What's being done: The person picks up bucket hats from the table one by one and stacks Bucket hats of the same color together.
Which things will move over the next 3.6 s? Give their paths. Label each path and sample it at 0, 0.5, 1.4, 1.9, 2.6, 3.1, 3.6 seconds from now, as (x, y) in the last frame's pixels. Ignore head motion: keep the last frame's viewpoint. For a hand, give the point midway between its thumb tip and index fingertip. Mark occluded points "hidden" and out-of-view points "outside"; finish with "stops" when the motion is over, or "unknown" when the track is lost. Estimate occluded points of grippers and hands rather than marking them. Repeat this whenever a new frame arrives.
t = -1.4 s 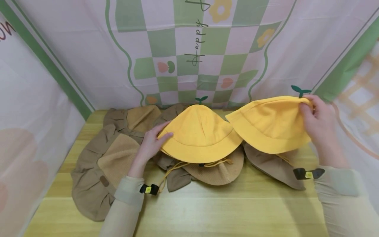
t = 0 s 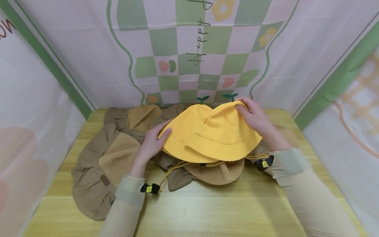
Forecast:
yellow bucket hat with sprout: (224, 132) (213, 132) (200, 132) (198, 132) (202, 134) (202, 132) hidden
stack of yellow bucket hats: (181, 135) (173, 137) (171, 152) (173, 154) (174, 155) (171, 150) hidden
right hand: (243, 104) (231, 103) (218, 103) (215, 104) (222, 108) (222, 113) unknown

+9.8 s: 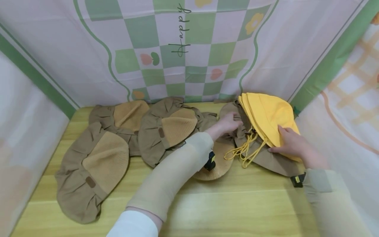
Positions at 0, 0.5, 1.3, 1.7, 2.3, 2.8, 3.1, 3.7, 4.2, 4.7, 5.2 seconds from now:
yellow bucket hat with sprout: (273, 120) (273, 120) (274, 117) (280, 120) (281, 121) (281, 124) (279, 125) stops
stack of yellow bucket hats: (249, 113) (248, 113) (248, 111) (248, 117) (245, 118) (241, 118) (236, 113) stops
brown bucket hat with tan crown: (258, 149) (254, 146) (249, 138) (239, 134) (224, 135) (215, 133) (212, 133) (202, 132) (197, 128) (201, 130) (201, 136)
left hand: (248, 117) (231, 113) (239, 113) (225, 103) (203, 109) (192, 115) (187, 118) (176, 113) (169, 111) (165, 116) (164, 111)
right hand: (282, 137) (282, 137) (270, 125) (273, 127) (269, 131) (262, 131) (247, 130) (240, 127) (241, 132) (246, 130) (250, 128)

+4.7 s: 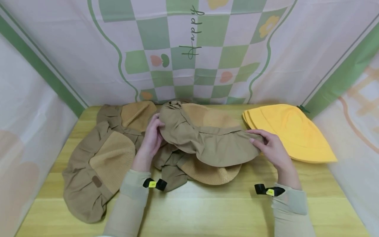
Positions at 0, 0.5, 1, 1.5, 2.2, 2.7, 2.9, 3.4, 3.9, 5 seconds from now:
brown bucket hat with tan crown: (208, 134) (209, 139) (210, 141) (212, 143) (214, 144) (210, 143) (207, 142) (204, 144) stops
left hand: (173, 119) (172, 113) (179, 123) (182, 129) (186, 124) (180, 122) (176, 122) (177, 126) (177, 129) (180, 127)
right hand: (256, 135) (260, 134) (261, 133) (252, 132) (252, 128) (249, 127) (247, 128) (243, 134) (242, 132) (243, 131)

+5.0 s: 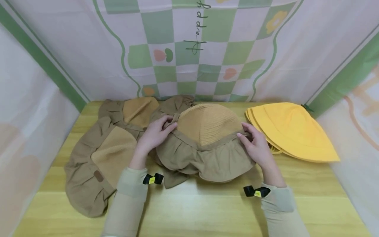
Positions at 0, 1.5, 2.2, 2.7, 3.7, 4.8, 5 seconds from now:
brown bucket hat with tan crown: (205, 142) (245, 131) stops
brown bucket hat with tan crown and leather tag: (100, 165) (100, 162) (107, 166) (114, 165) (153, 164) (214, 148) (215, 149)
left hand: (183, 124) (143, 145) (139, 145) (141, 137) (173, 132) (216, 106) (217, 106)
right hand: (246, 128) (244, 129) (244, 129) (244, 132) (248, 135) (260, 132) (261, 137)

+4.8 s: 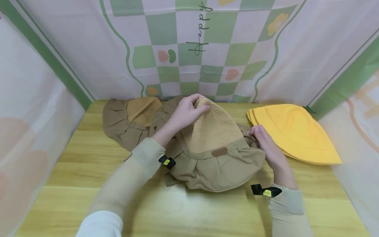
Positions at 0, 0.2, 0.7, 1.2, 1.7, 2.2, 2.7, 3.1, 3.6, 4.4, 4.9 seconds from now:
brown bucket hat with tan crown and leather tag: (213, 146) (214, 147) (214, 147) (212, 146) (212, 147) (208, 148) (207, 149) (206, 149) (204, 149) (199, 148) (199, 149)
left hand: (217, 106) (218, 106) (213, 108) (204, 121) (202, 121) (198, 122) (196, 116) (184, 132) (181, 132) (174, 132) (174, 132)
right hand: (260, 132) (261, 137) (253, 145) (254, 142) (253, 142) (249, 139) (245, 140) (245, 140) (244, 141) (239, 140) (240, 140)

